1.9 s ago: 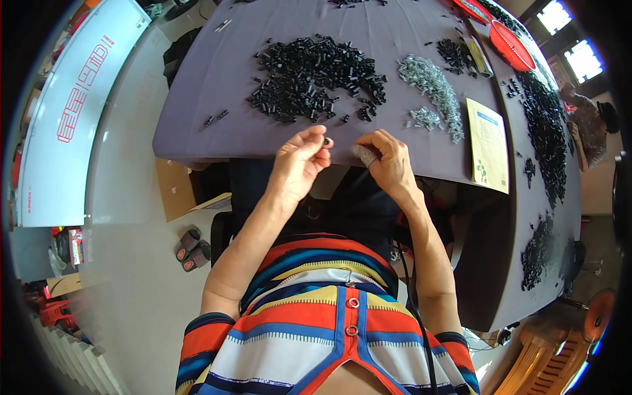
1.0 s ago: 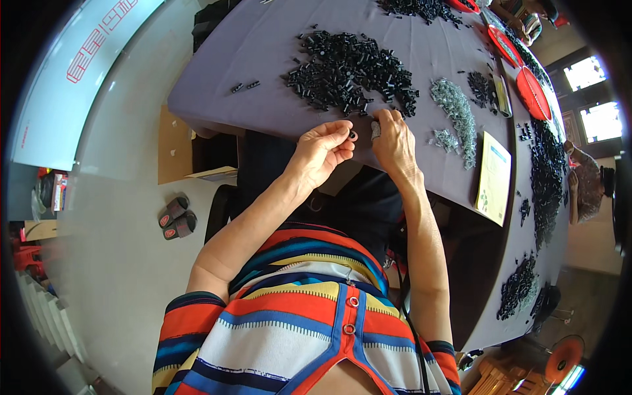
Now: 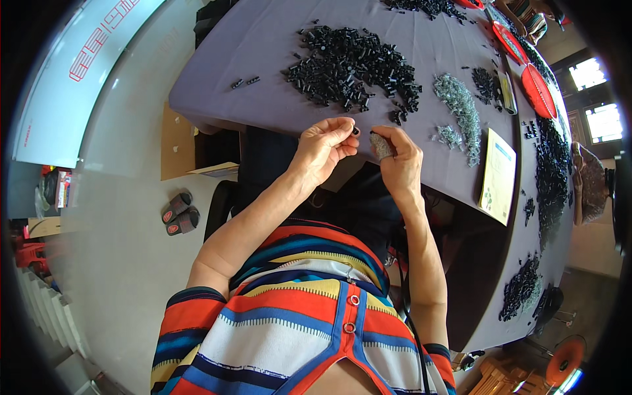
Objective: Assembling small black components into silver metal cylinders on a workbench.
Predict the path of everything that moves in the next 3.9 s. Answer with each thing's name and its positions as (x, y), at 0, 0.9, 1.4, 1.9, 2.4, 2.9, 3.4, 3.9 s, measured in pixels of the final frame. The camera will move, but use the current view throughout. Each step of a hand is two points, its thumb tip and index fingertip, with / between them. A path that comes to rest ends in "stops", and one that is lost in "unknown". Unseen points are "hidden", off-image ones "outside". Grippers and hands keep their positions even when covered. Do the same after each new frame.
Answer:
small black cylindrical sleeve: (355, 131) (361, 133) (361, 133) (361, 134) (361, 141) (362, 152) hidden hidden
small black plastic insert: hidden (363, 137) (365, 136) (366, 137) (364, 150) hidden hidden hidden
left hand: (348, 124)/(352, 121) (354, 130)/(357, 125) (355, 134)/(357, 125) (355, 136)/(357, 127) (355, 138)/(354, 121) (355, 148)/(359, 127) (354, 136)/(352, 124) (253, 77)/(251, 74)
right hand: (382, 144)/(378, 129) (372, 152)/(371, 140) (372, 154)/(372, 142) (371, 152)/(373, 141) (358, 157)/(371, 136) (354, 160)/(360, 144) (353, 160)/(359, 137) (356, 155)/(359, 137)

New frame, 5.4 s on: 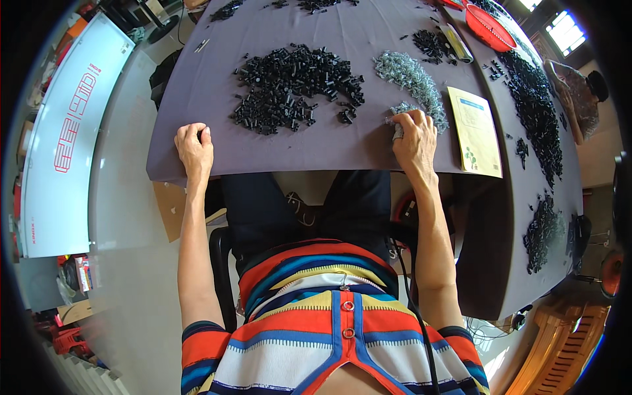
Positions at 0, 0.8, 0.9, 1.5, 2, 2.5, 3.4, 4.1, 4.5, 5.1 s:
small black cylindrical sleeve: hidden hidden hidden hidden (326, 115) (333, 133) (299, 143) (297, 142) (301, 142) (302, 144)
left hand: (206, 129)/(203, 126) (229, 125)/(227, 122) (254, 125)/(253, 123) (313, 112)/(307, 112) (324, 115)/(322, 114) (325, 126)/(325, 125) (289, 141)/(291, 137) (288, 141)/(290, 136) (291, 142)/(293, 136) (292, 143)/(294, 138)
right hand: (403, 133)/(396, 119) (384, 136)/(376, 121) (379, 138)/(372, 125) (367, 138)/(360, 128) (368, 137)/(361, 125) (347, 147)/(344, 133) (332, 144)/(328, 130) (342, 138)/(334, 125) (349, 144)/(339, 131) (322, 156)/(318, 142)

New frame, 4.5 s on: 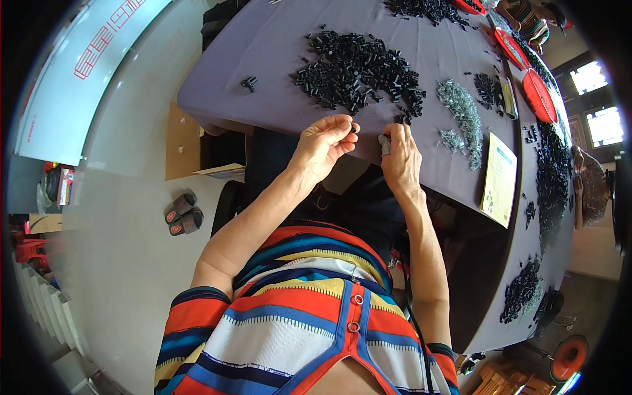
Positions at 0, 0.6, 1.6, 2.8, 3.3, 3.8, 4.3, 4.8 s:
small black cylindrical sleeve: (354, 127) (355, 129) (359, 133) (362, 138) (363, 144) (368, 149) (366, 149) (358, 150)
small black plastic insert: hidden (367, 139) (361, 138) (365, 143) (363, 152) (361, 153) (359, 154) (356, 156)
left hand: (345, 123)/(349, 119) (346, 124)/(349, 121) (351, 131)/(355, 123) (358, 135)/(361, 128) (357, 139)/(358, 127) (364, 143)/(363, 131) (362, 144)/(362, 130) (351, 145)/(353, 135)
right hand: (393, 147)/(389, 132) (368, 148)/(370, 133) (368, 150)/(367, 140) (371, 152)/(374, 140) (362, 156)/(373, 133) (357, 162)/(367, 139) (360, 159)/(365, 141) (409, 146)/(411, 138)

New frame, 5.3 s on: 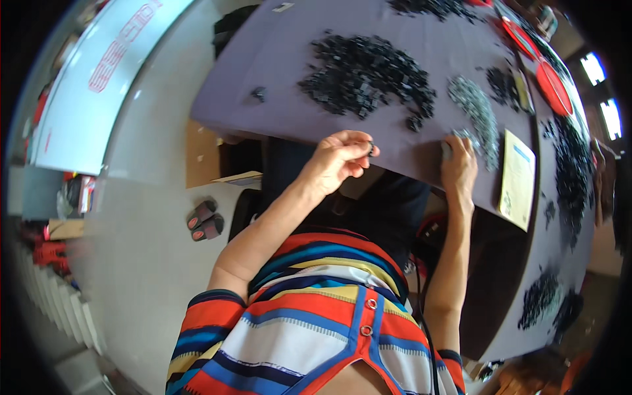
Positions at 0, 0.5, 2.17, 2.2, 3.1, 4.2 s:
left hand: (366, 144)/(369, 137) (284, 102)/(278, 97) (266, 89)/(267, 83) (266, 89)/(267, 83) (265, 89)/(266, 83) (376, 86)/(375, 84)
right hand: (452, 148)/(450, 140) (454, 155)/(450, 142) (445, 155)/(444, 140) (445, 155)/(444, 140) (443, 155)/(443, 140) (440, 150)/(441, 139)

